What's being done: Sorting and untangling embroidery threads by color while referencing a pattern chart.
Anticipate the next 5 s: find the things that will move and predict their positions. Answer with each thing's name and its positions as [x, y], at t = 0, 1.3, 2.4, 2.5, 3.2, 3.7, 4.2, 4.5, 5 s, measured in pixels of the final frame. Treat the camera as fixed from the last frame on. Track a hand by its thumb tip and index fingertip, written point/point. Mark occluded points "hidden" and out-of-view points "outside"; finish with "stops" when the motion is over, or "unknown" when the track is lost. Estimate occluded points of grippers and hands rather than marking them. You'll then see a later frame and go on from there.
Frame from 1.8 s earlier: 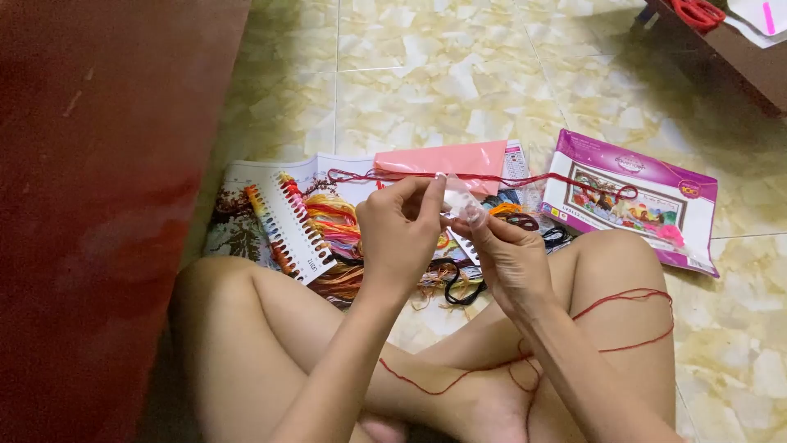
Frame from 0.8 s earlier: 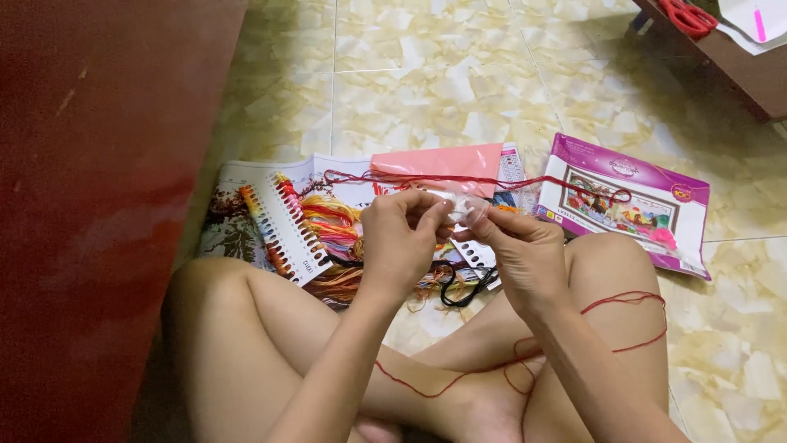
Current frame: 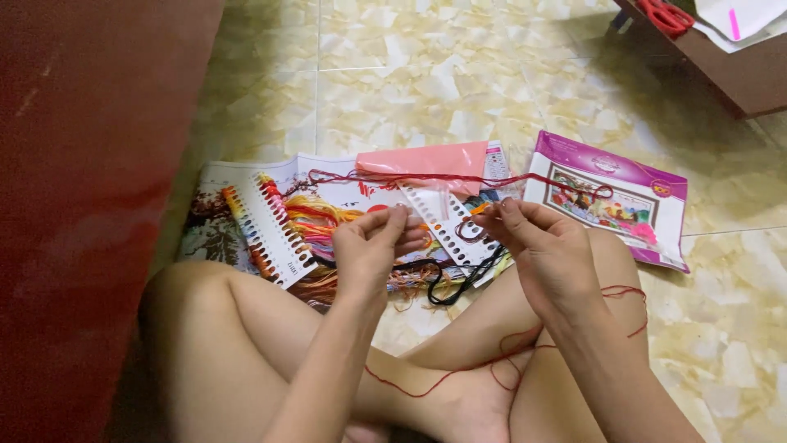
small clear plastic bag: [440, 212] [493, 210] [455, 214] [455, 215] [595, 240] stops
left hand: [398, 208]/[404, 214] [459, 213]/[464, 222] [431, 212]/[428, 217] [440, 218]/[434, 222] [488, 238]/[478, 229] [419, 253]/[423, 255] [519, 247]/[517, 247] [535, 242]/[531, 227] [534, 249]/[518, 232]
right hand: [510, 202]/[500, 206] [505, 214]/[505, 218] [544, 226]/[541, 232] [542, 227]/[540, 233] [497, 239]/[495, 243] [586, 276]/[581, 261] [558, 236]/[544, 233] [541, 235]/[539, 239] [583, 215]/[590, 214]

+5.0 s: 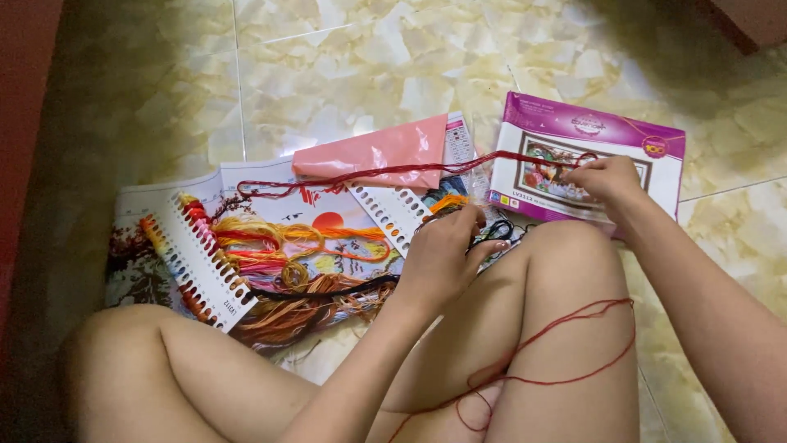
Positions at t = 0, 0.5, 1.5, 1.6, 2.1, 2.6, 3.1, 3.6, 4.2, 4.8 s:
loose red embroidery thread: [553, 325] [553, 325] [517, 354] [514, 325] [568, 277] [534, 313] [518, 300] [514, 296] [459, 307] [536, 314]
left hand: [498, 243]/[480, 224] [483, 265]/[459, 263] [517, 358]/[503, 357] [491, 315]/[495, 332] [331, 260]/[344, 281] [336, 270]/[348, 274] [454, 294]/[477, 309] [491, 315]/[479, 304] [389, 268]/[405, 273] [285, 249]/[295, 252]
right hand: [564, 180]/[572, 178] [570, 163]/[577, 170] [521, 337]/[515, 327] [513, 334]/[507, 342] [632, 231]/[617, 260] [595, 225]/[581, 250] [471, 329]/[451, 350] [474, 338]/[494, 374] [493, 322]/[474, 318] [603, 282]/[591, 288]

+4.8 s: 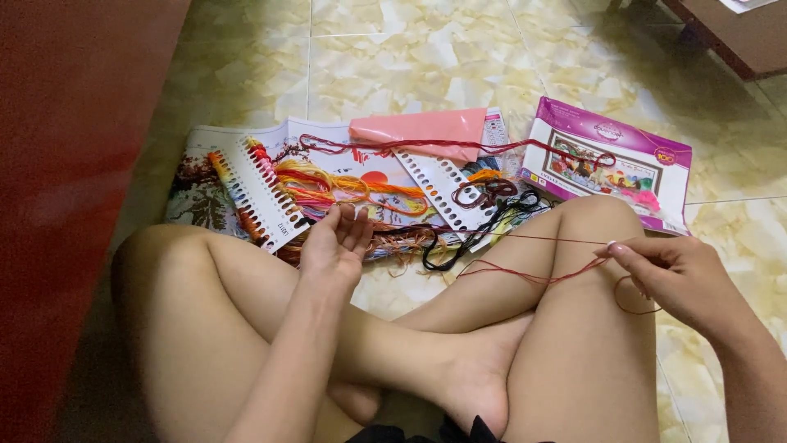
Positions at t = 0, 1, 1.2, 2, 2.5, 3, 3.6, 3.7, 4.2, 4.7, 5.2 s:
loose red embroidery thread: [559, 273] [480, 274] [481, 275] [477, 274] [475, 274] [481, 274] [490, 272] [486, 273] [479, 272] stops
left hand: [334, 207]/[343, 210] [462, 200]/[472, 195] [461, 202]/[472, 197] [467, 205]/[479, 205] [470, 205]/[481, 204] [472, 206]/[483, 205] [467, 205]/[479, 204] [467, 205]/[481, 205] [461, 198]/[469, 189] [454, 204]/[459, 205] [453, 197]/[461, 192]
right hand: [619, 252]/[606, 260] [491, 187]/[477, 174] [488, 188]/[481, 177] [487, 190]/[477, 183] [490, 190]/[482, 183] [493, 191]/[484, 183] [491, 192]/[480, 184] [489, 193]/[479, 186] [477, 199]/[470, 196] [481, 205]/[472, 208] [481, 193]/[475, 192]

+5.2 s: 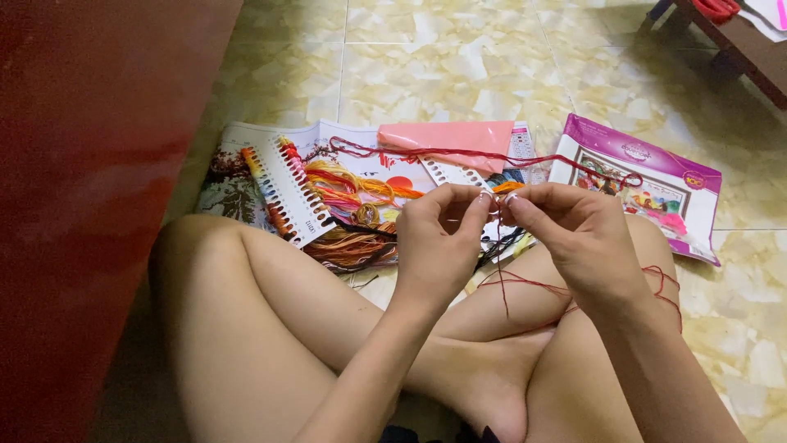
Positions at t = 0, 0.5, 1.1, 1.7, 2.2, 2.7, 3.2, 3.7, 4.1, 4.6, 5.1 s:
loose red embroidery thread: [503, 281] [506, 281] [513, 279] [504, 278] [527, 281] [560, 294] [540, 288] [549, 288] stops
left hand: [481, 202]/[489, 198] [492, 202]/[499, 197] [476, 190]/[487, 190] [478, 184]/[487, 195] [410, 178]/[424, 188] [375, 145]/[376, 161] [481, 214]/[476, 209] [479, 216]/[495, 225] [523, 263]/[527, 283] [418, 147]/[446, 164] [445, 172]/[443, 196]
right hand: [509, 199]/[503, 199] [505, 210]/[496, 209] [509, 198]/[505, 191] [502, 205]/[495, 199] [582, 177]/[556, 168] [653, 163]/[658, 174] [563, 147]/[556, 146] [584, 133]/[577, 136] [588, 152]/[582, 154] [584, 177]/[577, 170] [551, 202]/[559, 200]

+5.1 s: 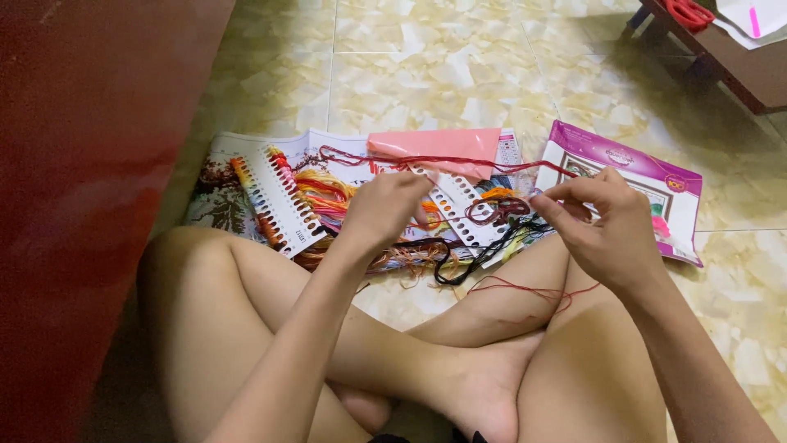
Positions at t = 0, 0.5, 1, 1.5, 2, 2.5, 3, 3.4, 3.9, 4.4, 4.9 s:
loose red embroidery thread: [541, 290] [536, 289] [504, 284] [507, 285] [504, 284] [550, 289] [552, 289] [545, 290] [507, 285] [516, 286] [508, 285]
left hand: [434, 175]/[433, 199] [441, 198]/[434, 220] [436, 194]/[437, 220] [437, 195]/[438, 218] [438, 197]/[438, 222] [442, 228]/[441, 229] [530, 232]/[534, 211] [556, 227]/[551, 216] [526, 217]/[531, 214] [519, 210]/[533, 215] [517, 211]/[523, 216]
right hand: [537, 203]/[545, 201] [545, 199]/[548, 197] [550, 194]/[551, 194] [549, 196]/[552, 198] [551, 197]/[554, 197] [560, 191]/[552, 193] [568, 192]/[559, 187] [564, 194]/[558, 189] [560, 190]/[551, 188] [562, 186]/[554, 179] [551, 191]/[546, 193]

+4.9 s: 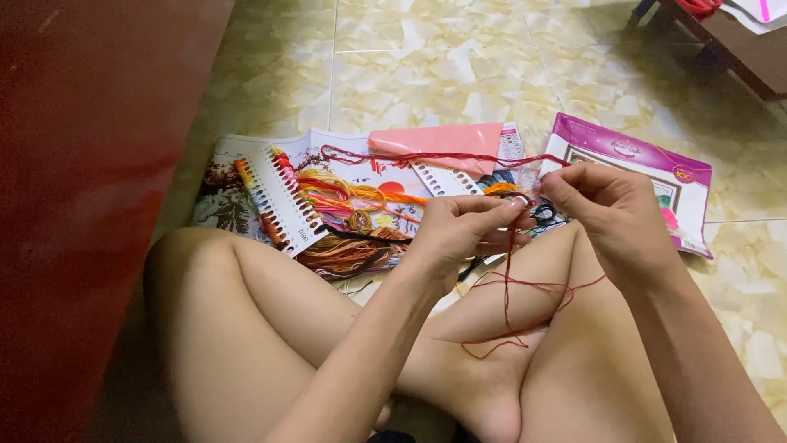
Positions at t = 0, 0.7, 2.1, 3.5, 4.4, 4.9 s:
loose red embroidery thread: [508, 282] [495, 282] [564, 292] [563, 293] [536, 284] [485, 260]
left hand: [515, 207]/[522, 212] [496, 193]/[506, 209] [391, 212]/[383, 231] [313, 212]/[312, 232] [262, 203]/[278, 188] [456, 256]/[462, 269]
right hand: [550, 186]/[545, 188] [544, 220]/[538, 232] [662, 179]/[653, 200] [658, 186]/[652, 201] [578, 233]/[568, 249] [502, 241]/[500, 259]

